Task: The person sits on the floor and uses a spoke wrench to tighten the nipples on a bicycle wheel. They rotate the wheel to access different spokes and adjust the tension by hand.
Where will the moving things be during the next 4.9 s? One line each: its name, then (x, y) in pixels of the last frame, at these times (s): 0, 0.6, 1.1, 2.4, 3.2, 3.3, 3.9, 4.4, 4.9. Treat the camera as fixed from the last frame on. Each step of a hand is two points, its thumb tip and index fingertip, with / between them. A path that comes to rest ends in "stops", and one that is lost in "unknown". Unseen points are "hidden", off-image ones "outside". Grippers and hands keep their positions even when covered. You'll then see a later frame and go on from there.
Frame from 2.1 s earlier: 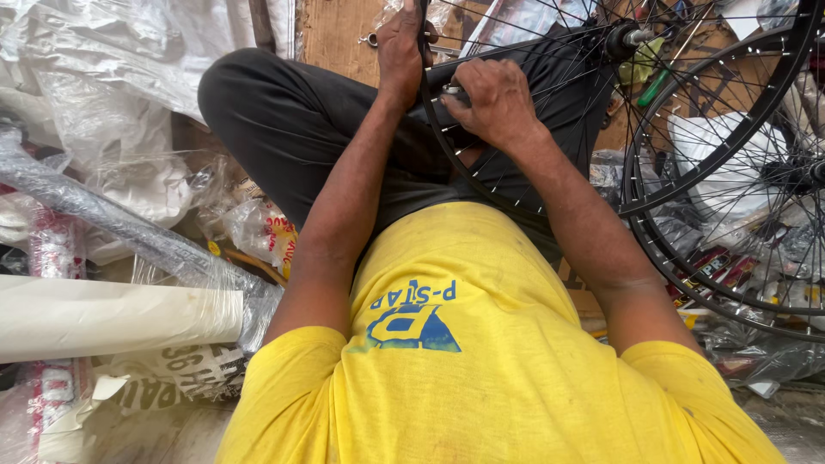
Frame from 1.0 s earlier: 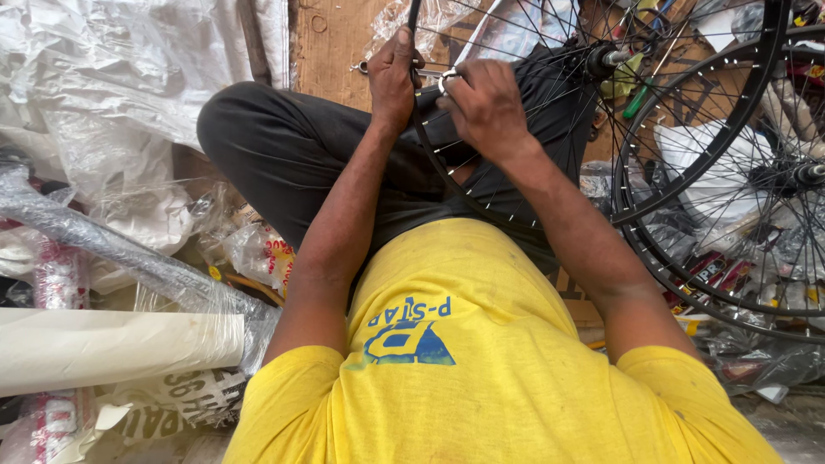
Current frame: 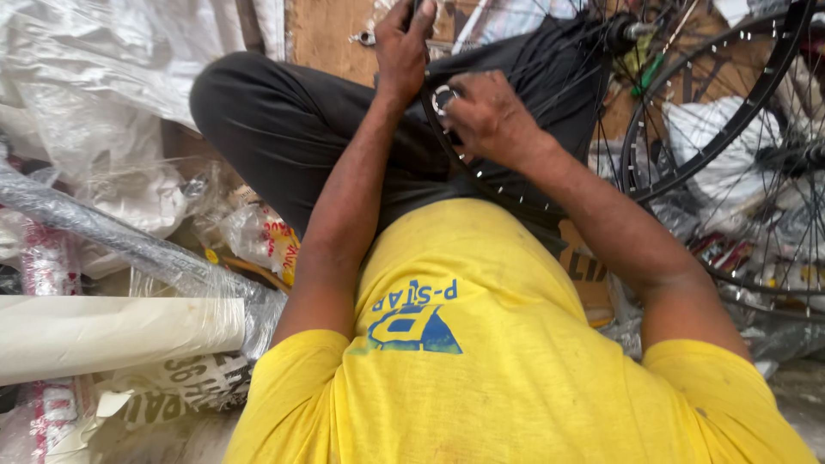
small round metal spoke wrench: (443, 99) (444, 95) (447, 104) (448, 117) (437, 108) (443, 110) (447, 108) stops
left hand: (427, 4)/(434, 15) outside/(426, 18) (426, 6)/(432, 19) (435, 23)/(428, 3) (439, 22)/outside (438, 23)/(436, 3) (442, 28)/(438, 8) stops
right hand: (448, 122)/(452, 110) (450, 104)/(457, 99) (453, 119)/(455, 102) (456, 122)/(452, 108) (454, 118)/(457, 106) (450, 127)/(451, 105) (458, 122)/(459, 112) (451, 128)/(456, 114) (452, 126)/(455, 105)

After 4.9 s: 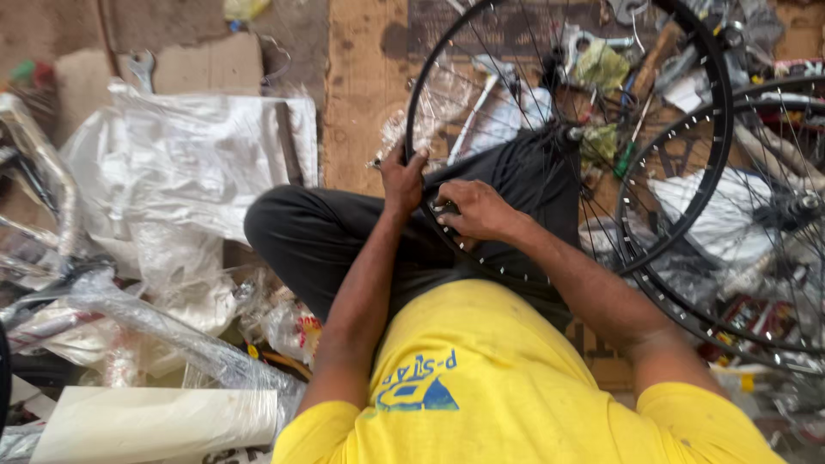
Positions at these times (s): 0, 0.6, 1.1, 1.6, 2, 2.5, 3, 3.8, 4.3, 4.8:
left hand: (423, 150)/(420, 142) (426, 150)/(422, 137) (397, 140)/(409, 141) (403, 142)/(415, 152) (405, 142)/(415, 149) (406, 142)/(414, 143) (407, 141)/(412, 130) (411, 135)/(408, 121) (410, 137)/(410, 126) (417, 140)/(419, 134)
right hand: (445, 221)/(445, 204) (445, 219)/(450, 207) (454, 211)/(455, 209) (445, 222)/(446, 211) (448, 218)/(449, 210) (454, 213)/(454, 210) (443, 197)/(439, 191) (441, 195)/(438, 190) (440, 210)/(437, 192) (449, 206)/(443, 196)

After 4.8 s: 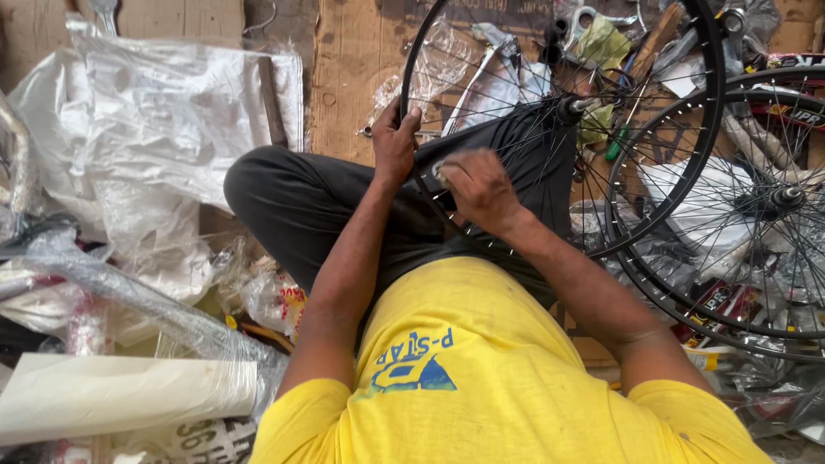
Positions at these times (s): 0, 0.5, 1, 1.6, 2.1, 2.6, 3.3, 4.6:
black spoked bicycle wheel: (563, 111) (562, 105) (567, 109) (562, 102) (568, 106) (563, 108) (564, 106) (566, 93)
small round metal spoke wrench: (441, 173) (435, 172) (435, 174) (431, 170) (432, 171) (434, 176) (431, 173) (434, 132)
left hand: (415, 106)/(417, 99) (417, 107)/(415, 97) (419, 107)/(417, 97) (416, 109)/(414, 98) (417, 110)/(417, 102) (417, 109)/(417, 109) (417, 106)/(413, 97) (387, 100)/(407, 114)
right hand: (448, 180)/(443, 169) (445, 180)/(441, 171) (444, 175)/(442, 157) (437, 188)/(438, 178) (440, 188)/(439, 176) (437, 192)/(437, 169) (437, 186)/(442, 179) (435, 137)/(437, 125)

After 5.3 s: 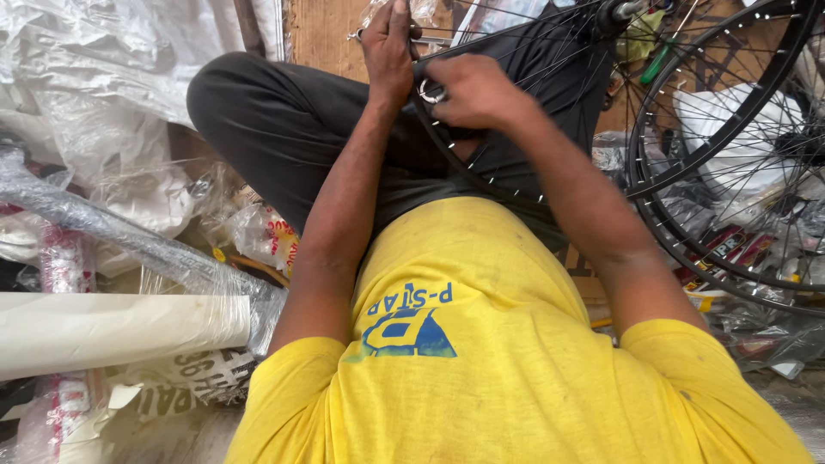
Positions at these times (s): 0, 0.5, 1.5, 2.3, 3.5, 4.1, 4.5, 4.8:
black spoked bicycle wheel: (607, 17) (607, 21) (603, 27) (608, 25) (604, 34) (607, 33) (609, 35) (614, 28)
left hand: (398, 6)/(416, 22) (399, 11)/(419, 18) (399, 14)/(415, 25) (409, 12)/(417, 4) (425, 19)/(427, 18) (413, 13)/(426, 17) (408, 14)/(423, 27) (407, 14)/(421, 39)
right hand: (441, 105)/(439, 81) (447, 111)/(444, 89) (442, 122)/(439, 100) (442, 99)/(441, 85) (451, 87)/(449, 76) (446, 93)/(445, 81) (444, 96)/(446, 82) (444, 103)/(439, 69)

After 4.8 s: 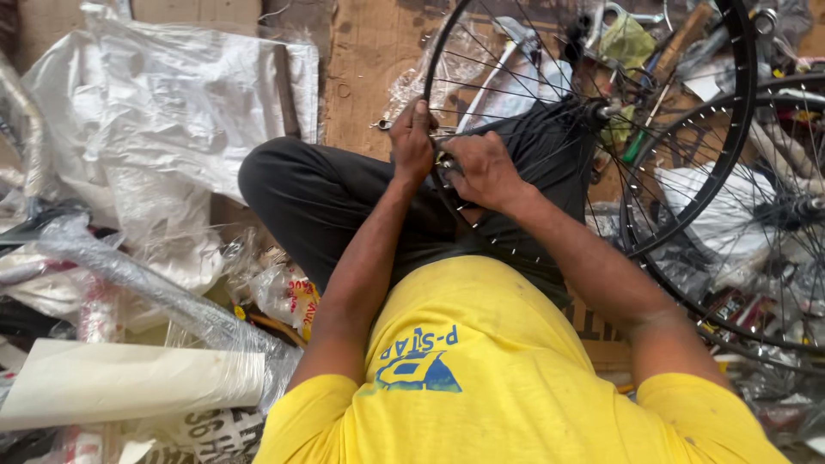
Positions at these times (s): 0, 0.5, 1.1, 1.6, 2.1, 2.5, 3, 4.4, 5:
black spoked bicycle wheel: (592, 115) (585, 112) (583, 112) (586, 112) (585, 116) (586, 118) (577, 106) outside outside
small round metal spoke wrench: (443, 161) (434, 162) (437, 160) (450, 138) (438, 158) (442, 160) hidden hidden hidden
left hand: (418, 107)/(429, 125) (407, 110)/(426, 102) (406, 115)/(423, 114) (406, 115)/(427, 117) (412, 110)/(428, 119) (411, 107)/(426, 125) (428, 110)/(427, 118) (474, 43)/outside (410, 55)/outside
right hand: (449, 176)/(444, 149) (447, 163)/(445, 157) (442, 172)/(448, 170) (453, 144)/(456, 130) (440, 172)/(444, 149) (447, 175)/(442, 149) (440, 158)/(439, 154) (464, 48)/outside (376, 59)/(383, 6)

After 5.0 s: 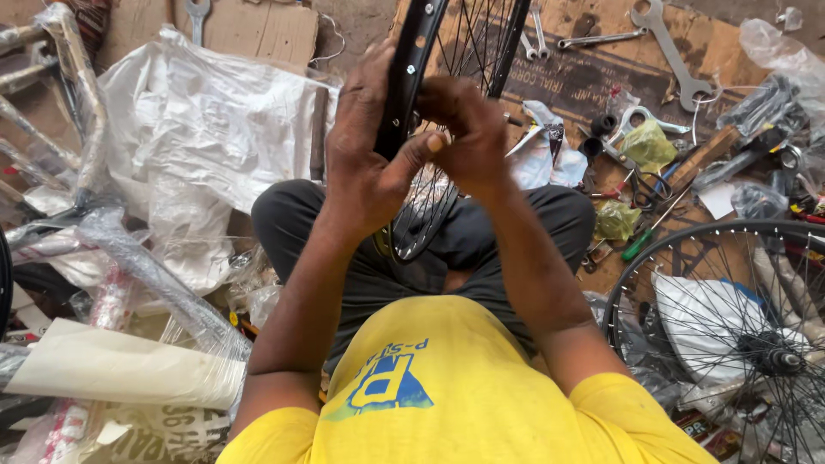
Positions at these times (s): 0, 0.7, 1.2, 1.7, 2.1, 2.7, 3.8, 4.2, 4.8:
black spoked bicycle wheel: (458, 103) (452, 89) (454, 110) (460, 108) (463, 99) (433, 98) (422, 97) (426, 91) (435, 113)
small round metal spoke wrench: hidden hidden (474, 141) (453, 146) (435, 151) hidden hidden hidden hidden
left hand: (441, 142)/(389, 58) (468, 161)/(417, 73) (478, 165)/(434, 89) (482, 173)/(437, 90) (457, 172)/(418, 92) (452, 165)/(412, 89) (455, 158)/(403, 85) (454, 168)/(406, 88) (444, 155)/(401, 85)
right hand: (414, 138)/(428, 99) (452, 156)/(449, 134) (460, 151)/(470, 119) (457, 157)/(470, 134) (461, 168)/(453, 150) (439, 185)/(442, 157) (453, 163)/(435, 121) (441, 157)/(442, 123) (438, 161)/(432, 140)

